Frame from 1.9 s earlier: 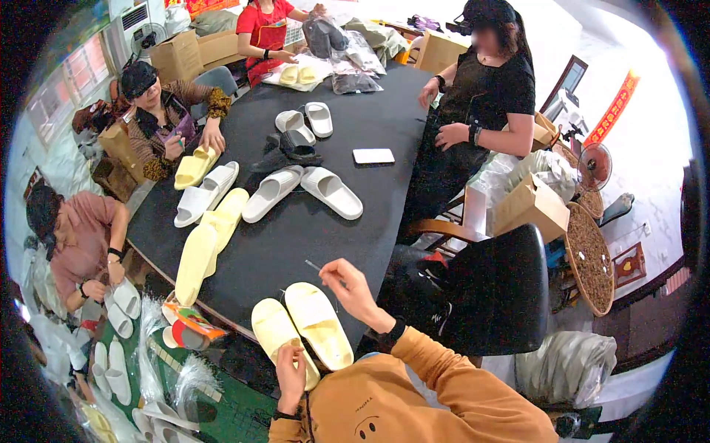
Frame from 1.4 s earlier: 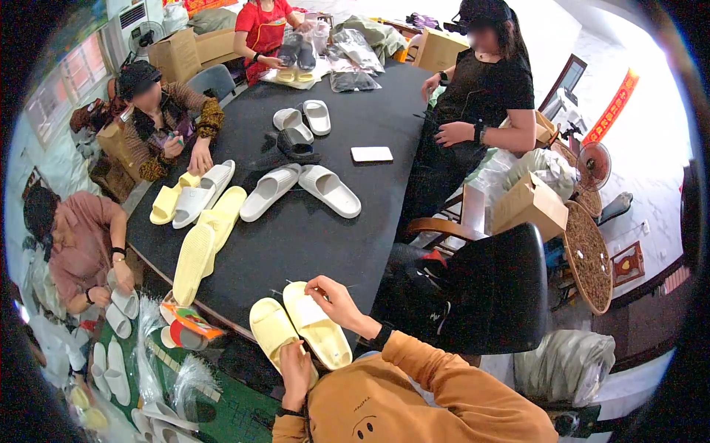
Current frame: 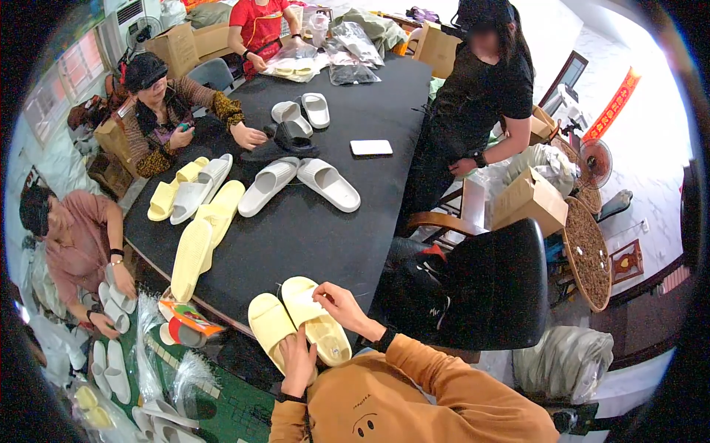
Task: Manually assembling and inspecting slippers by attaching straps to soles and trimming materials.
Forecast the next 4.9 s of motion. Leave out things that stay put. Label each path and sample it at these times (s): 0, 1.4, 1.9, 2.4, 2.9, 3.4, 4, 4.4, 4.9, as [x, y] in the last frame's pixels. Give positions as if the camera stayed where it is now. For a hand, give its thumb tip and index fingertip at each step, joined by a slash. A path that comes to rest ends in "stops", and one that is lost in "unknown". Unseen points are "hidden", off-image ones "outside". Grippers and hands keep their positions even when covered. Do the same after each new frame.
pair of yellow slippers: [300, 327] [246, 356] [262, 334] [269, 330] [275, 322] [286, 318] [285, 324] [283, 328] [282, 329]
light grey slipper: [328, 184] [328, 184] [328, 184] [328, 184] [325, 184] [327, 185] [326, 229] [323, 263] [323, 266]
light grey slipper: [268, 185] [268, 185] [268, 185] [268, 185] [268, 185] [268, 185] [276, 202] [276, 220] [277, 220]
thin clear plastic fastener: hidden [317, 281] [310, 280] [307, 222] hidden hidden hidden hidden hidden
left hand: [314, 348]/[302, 325] [285, 359]/[282, 357] [307, 346]/[299, 333] [311, 349]/[295, 330] [310, 353]/[293, 333] [306, 360]/[291, 341] [305, 355]/[289, 332] stops

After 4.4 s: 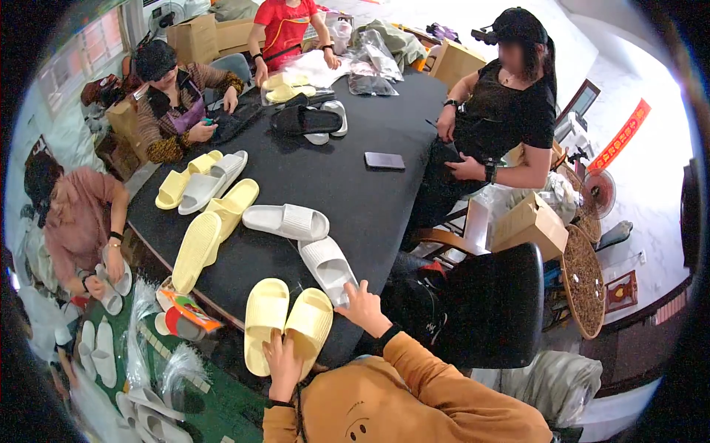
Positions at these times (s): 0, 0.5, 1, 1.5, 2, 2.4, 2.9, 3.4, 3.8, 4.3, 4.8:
pair of yellow slippers: [287, 330] [287, 330] [276, 334] [267, 344] [232, 398] outside outside outside stops
light grey slipper: [328, 269] [330, 271] [332, 272] [329, 273] [328, 274] [327, 276] [318, 280] [298, 296] [302, 304] stops
light grey slipper: [286, 221] [287, 222] [287, 222] [287, 222] [287, 222] [287, 222] [287, 222] [287, 222] [287, 222] [287, 229] [290, 279]
thin clear plastic fastener: hidden hidden hidden hidden hidden hidden hidden [351, 316] [325, 244] hidden hidden
left hand: [300, 356]/[289, 333] [299, 356]/[290, 332] [299, 348]/[295, 332] [305, 348]/[296, 336] [271, 394]/[265, 390] outside outside [229, 403]/[223, 395] [258, 390]/[256, 382] [260, 396]/[258, 389] [271, 365]/[268, 356]
right hand: [337, 308]/[349, 284] [332, 293]/[339, 282] [310, 302]/[309, 298] [345, 289]/[349, 266] [353, 284]/[352, 263] [357, 283]/[354, 263] [353, 287]/[353, 265] [325, 327]/[330, 321] [327, 245]/[328, 240] [315, 243]/[317, 246] [327, 263]/[326, 249]

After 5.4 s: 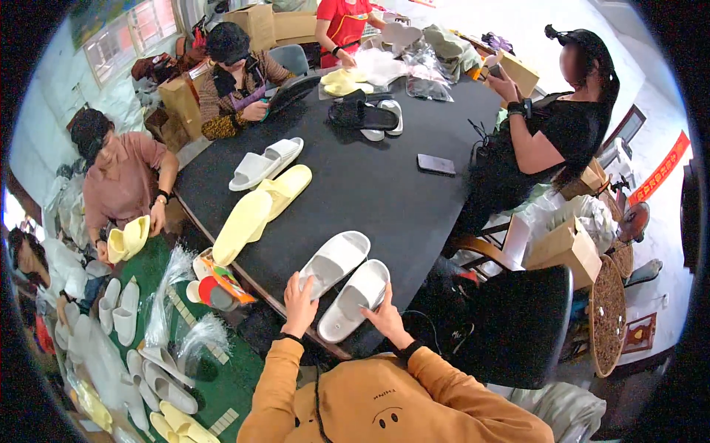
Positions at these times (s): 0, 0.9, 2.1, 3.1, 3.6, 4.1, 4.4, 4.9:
light grey slipper: [332, 265] [326, 313] stops
thin clear plastic fastener: hidden hidden [330, 340] [283, 336] [308, 338] [339, 333] hidden hidden
left hand: [318, 303]/[310, 278] [340, 357]/[325, 336] [330, 348]/[328, 342] [284, 337]/[291, 337] [308, 347]/[312, 345] [334, 342]/[335, 333] [342, 336]/[332, 319] [352, 332]/[337, 314]
right hand: [363, 311]/[392, 282] [381, 311]/[387, 280] [339, 332]/[336, 326] [370, 322]/[369, 321] [369, 334]/[366, 332] [361, 334]/[359, 331] [360, 335]/[356, 333] [365, 322]/[360, 318]

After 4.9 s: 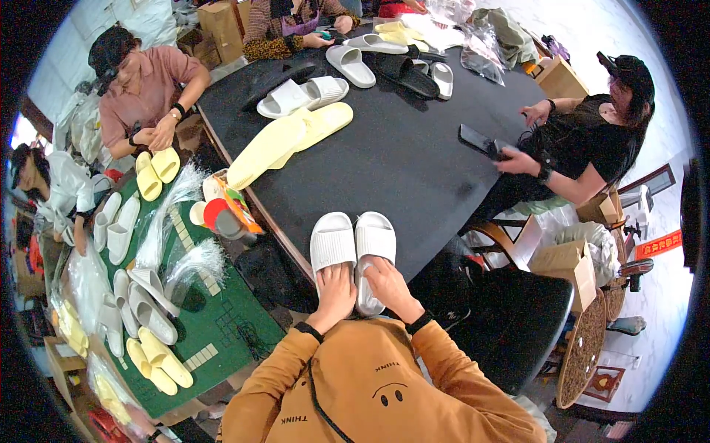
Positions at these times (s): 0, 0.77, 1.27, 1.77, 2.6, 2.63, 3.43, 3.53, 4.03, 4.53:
left hand: [355, 287]/[344, 265] [361, 278]/[347, 264] [360, 268]/[346, 261] [359, 269]/[344, 258] [361, 275]/[345, 259] [361, 274]/[345, 257] [355, 262]/[342, 265] stops
right hand: [371, 279]/[367, 274] [368, 273]/[364, 265] [370, 273]/[364, 261] [376, 275]/[371, 266] [361, 220]/[370, 217] [361, 220]/[369, 217] [360, 215]/[362, 214] [365, 215]/[368, 214] [359, 216]/[355, 208] [354, 217]/[352, 217]

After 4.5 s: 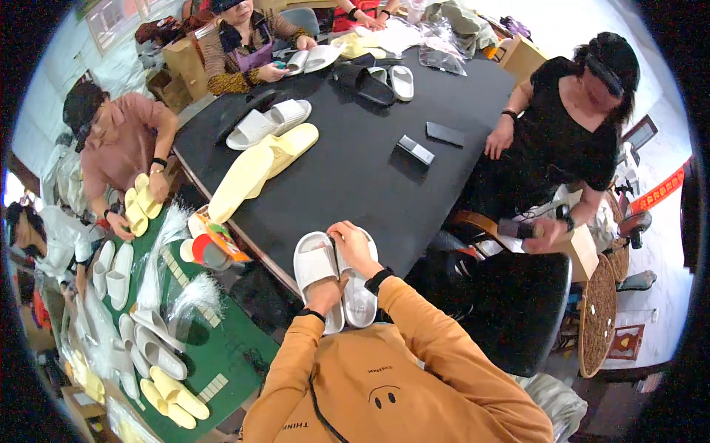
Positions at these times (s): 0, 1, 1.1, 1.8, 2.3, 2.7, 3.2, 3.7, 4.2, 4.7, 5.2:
left hand: [348, 276]/[332, 282] [326, 245]/[326, 236] [325, 244]/[325, 238] stops

